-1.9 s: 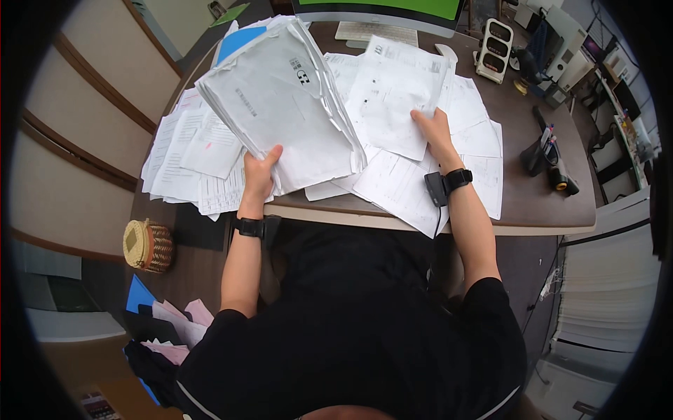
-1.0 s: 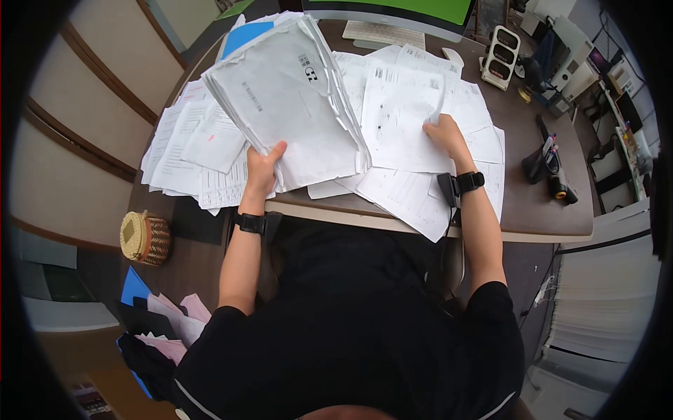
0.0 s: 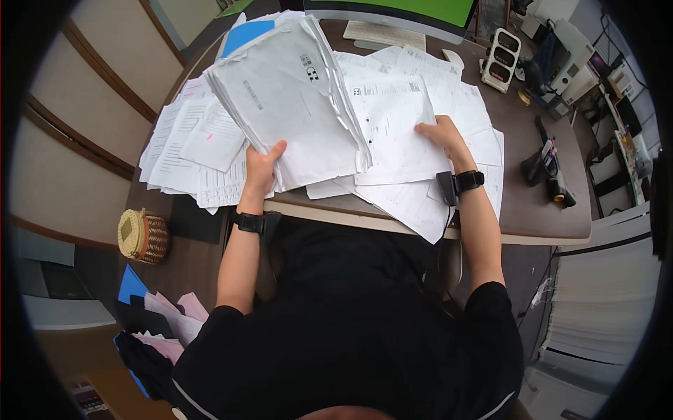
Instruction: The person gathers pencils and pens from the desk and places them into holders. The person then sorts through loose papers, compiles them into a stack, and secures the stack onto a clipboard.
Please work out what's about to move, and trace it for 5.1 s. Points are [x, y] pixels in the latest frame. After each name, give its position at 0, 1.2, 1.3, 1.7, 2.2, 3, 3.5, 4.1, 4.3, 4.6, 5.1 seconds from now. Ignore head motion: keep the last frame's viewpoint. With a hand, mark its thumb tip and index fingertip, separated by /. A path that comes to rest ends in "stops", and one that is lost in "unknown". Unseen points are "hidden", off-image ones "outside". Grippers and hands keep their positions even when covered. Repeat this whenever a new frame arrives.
thick stack of white papers: [292, 103] [291, 103] [291, 103] [291, 101] [369, 107] [308, 107] [304, 107] [311, 111] [313, 112] [311, 111] [326, 118]
white printed sheet with black marks: [394, 129] [396, 89] [397, 90] [392, 96] [430, 91] hidden hidden hidden hidden hidden hidden
white printed sheet: hidden hidden hidden hidden hidden [422, 84] [416, 86] [372, 157] [381, 134] [382, 117] [391, 115]
left hand: [283, 142]/[276, 129] [284, 142]/[277, 128] [284, 142]/[277, 129] [283, 139]/[275, 125] [340, 133]/[333, 121] [296, 140]/[291, 123] [292, 141]/[290, 129] [296, 144]/[294, 129] [297, 145]/[294, 129] [297, 143]/[293, 128] [301, 147]/[297, 130]
right hand: [418, 127]/[426, 127] [415, 111]/[414, 105] [415, 112]/[414, 106] [414, 115]/[413, 109] [406, 127]/[400, 118] [447, 96]/[460, 110] [442, 84]/[449, 76] [385, 144]/[387, 135] [388, 135]/[388, 133] [389, 128]/[388, 122] [385, 131]/[381, 114]

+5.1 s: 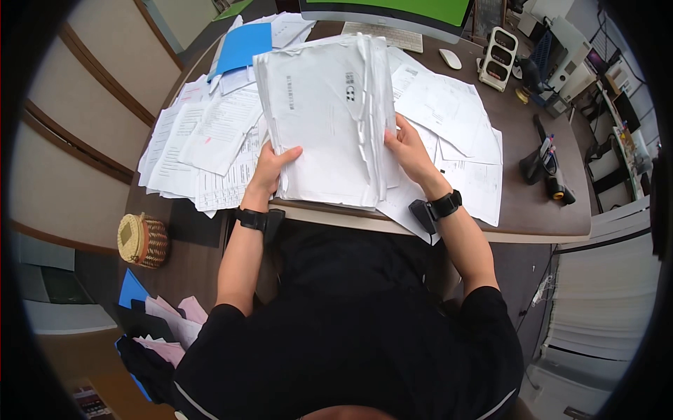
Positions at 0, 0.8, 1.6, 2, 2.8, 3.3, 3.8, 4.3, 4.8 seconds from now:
thick stack of white papers: [324, 120] [305, 112] [332, 143] [320, 129] [371, 133] [376, 96] [377, 102] [373, 97] [371, 96]
left hand: [300, 149]/[296, 133] [286, 142]/[282, 124] [305, 146]/[282, 126] [298, 136]/[284, 110] [338, 138]/[323, 115] [342, 113]/[313, 74] [342, 99]/[329, 75] [338, 74]/[317, 35] [328, 52]/[320, 28]
right hand: [383, 132]/[379, 115] [446, 99]/[461, 84] [465, 114]/[463, 110] [466, 135]/[460, 131] [415, 125]/[404, 126] [405, 133]/[407, 124] [395, 139]/[405, 119] [395, 129]/[402, 117] [436, 123]/[450, 98]

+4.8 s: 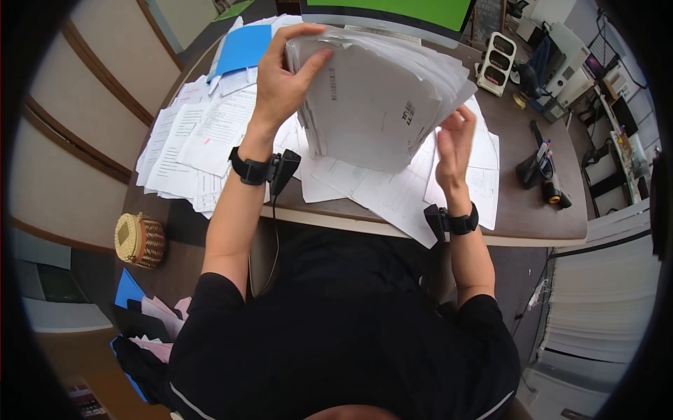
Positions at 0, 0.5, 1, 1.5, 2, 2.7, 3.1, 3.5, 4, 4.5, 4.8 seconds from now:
thick stack of white papers: [370, 100] [371, 99] [370, 99] [370, 98] [367, 101] [326, 121] [319, 119] [318, 119] [320, 120] [312, 117] [312, 118]
white sheet with technical drawing: [475, 131] [475, 131] [475, 131] [475, 131] [475, 131] [475, 131] [475, 131] [468, 121] [508, 95] [459, 105] [465, 109]
left hand: [329, 56]/[322, 32] [336, 59]/[319, 21] [331, 61]/[310, 30] [330, 55]/[307, 17] [332, 123]/[325, 111] [304, 140]/[296, 123] [294, 139]/[288, 128] stops
right hand: [434, 128]/[448, 103] [454, 116]/[456, 108] [448, 122]/[460, 104] [380, 166]/[410, 101] [394, 129]/[394, 123] [421, 134]/[424, 126] [480, 124]/[495, 131] [468, 129]/[484, 129] [484, 102]/[491, 95] [432, 124]/[429, 118] [437, 123]/[429, 114]

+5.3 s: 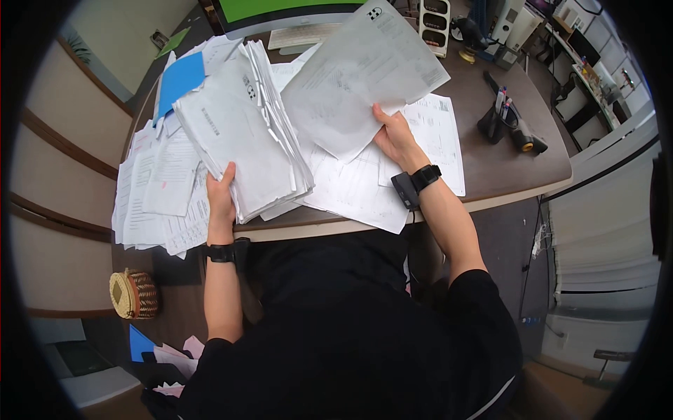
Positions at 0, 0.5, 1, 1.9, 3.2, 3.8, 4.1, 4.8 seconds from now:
thick stack of white papers: hidden hidden hidden hidden [251, 134] [246, 134] [232, 133] [225, 131]
white sheet with technical drawing: [361, 81] [356, 81] [360, 79] [358, 81] [332, 100] [334, 98] [348, 85] [320, 88]
right hand: [376, 104]/[367, 95] [375, 105]/[365, 96] [376, 105]/[367, 96] [375, 106]/[367, 96] [368, 110]/[363, 104] [372, 108]/[368, 102] [385, 101]/[377, 94] [329, 118]/[330, 120]

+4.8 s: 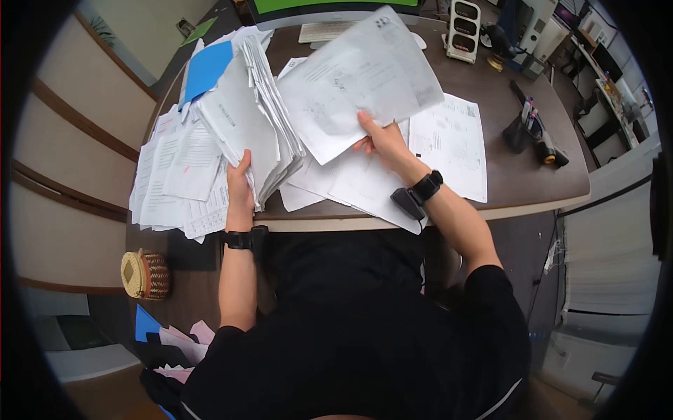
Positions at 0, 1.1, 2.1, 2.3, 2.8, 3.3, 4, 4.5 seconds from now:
white sheet with technical drawing: [360, 84] [349, 90] stops
right hand: [360, 114]/[360, 117] [352, 120]/[336, 121] stops

